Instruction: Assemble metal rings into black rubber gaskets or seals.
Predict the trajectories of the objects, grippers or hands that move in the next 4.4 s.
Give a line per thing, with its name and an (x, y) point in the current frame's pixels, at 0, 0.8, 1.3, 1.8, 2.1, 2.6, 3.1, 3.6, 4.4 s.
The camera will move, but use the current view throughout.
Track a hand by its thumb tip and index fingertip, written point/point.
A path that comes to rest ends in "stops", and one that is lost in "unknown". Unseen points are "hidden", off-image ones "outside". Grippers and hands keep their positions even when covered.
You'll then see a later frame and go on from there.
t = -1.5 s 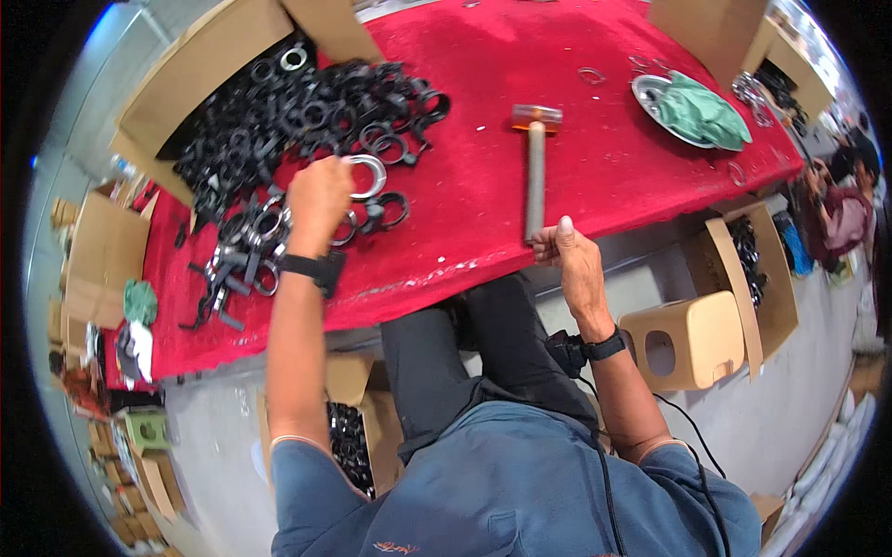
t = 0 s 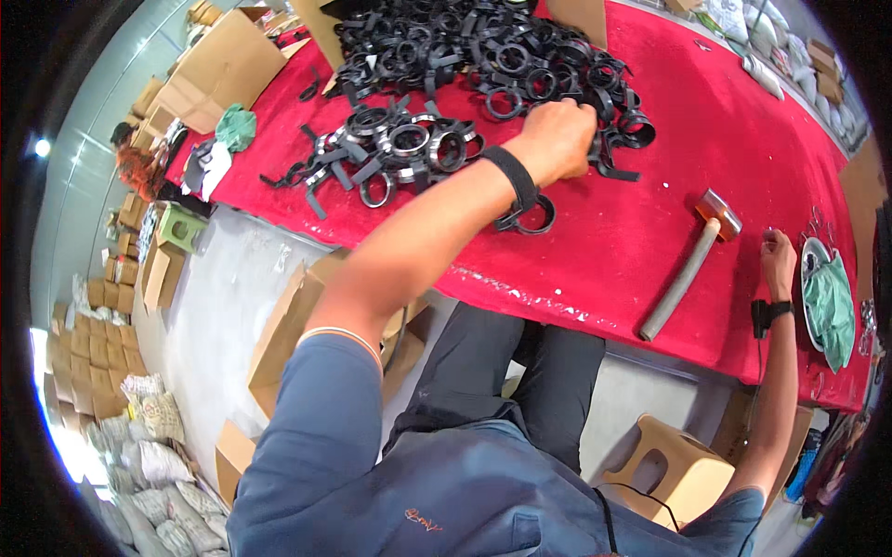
black rubber gasket with tab: hidden (534, 328) (506, 353) (493, 366) (505, 373) (503, 364) (527, 378) (510, 379) (526, 392)
shiny metal ring: hidden (721, 292) (675, 369) (595, 407) (593, 399) (609, 402) (586, 400) (574, 408) (543, 398)
left hand: (577, 154)/(580, 124) (536, 379)/(553, 274) (472, 392)/(518, 270) (464, 401)/(510, 295) (474, 407)/(522, 302) (507, 345)/(507, 350) (517, 396)/(540, 364) (492, 403)/(523, 320) (514, 438)/(537, 343)
right hand: (771, 243)/(769, 232) (713, 308)/(733, 270) (708, 413)/(696, 309) (614, 453)/(641, 353) (594, 453)/(633, 336) (617, 455)/(652, 343) (588, 450)/(632, 349) (552, 454)/(611, 376) (516, 433)/(554, 384)

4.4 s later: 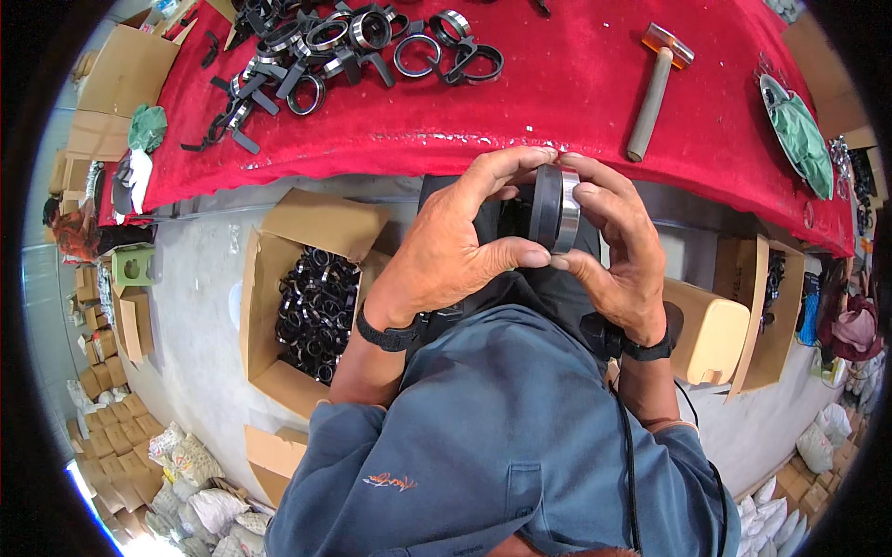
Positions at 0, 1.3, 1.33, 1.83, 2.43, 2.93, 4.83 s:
black rubber gasket with tab: (545, 209) (555, 228) (556, 232) (570, 242) (590, 247) (590, 233) (287, 25)
shiny metal ring: (567, 210) (560, 240) (560, 246) (574, 254) (592, 256) (595, 244) (288, 23)
left hand: (552, 269)/(536, 154) (553, 267)/(552, 209) (552, 267)/(551, 209) (574, 271)/(573, 219) (592, 278)/(589, 229) (577, 266)/(574, 219) (289, 24)/(274, 22)
right hand: (550, 266)/(575, 188) (597, 176)/(585, 202) (591, 175)/(584, 202) (586, 176)/(596, 213) (626, 169)/(604, 215) (662, 174)/(602, 180) (665, 215)/(632, 231)

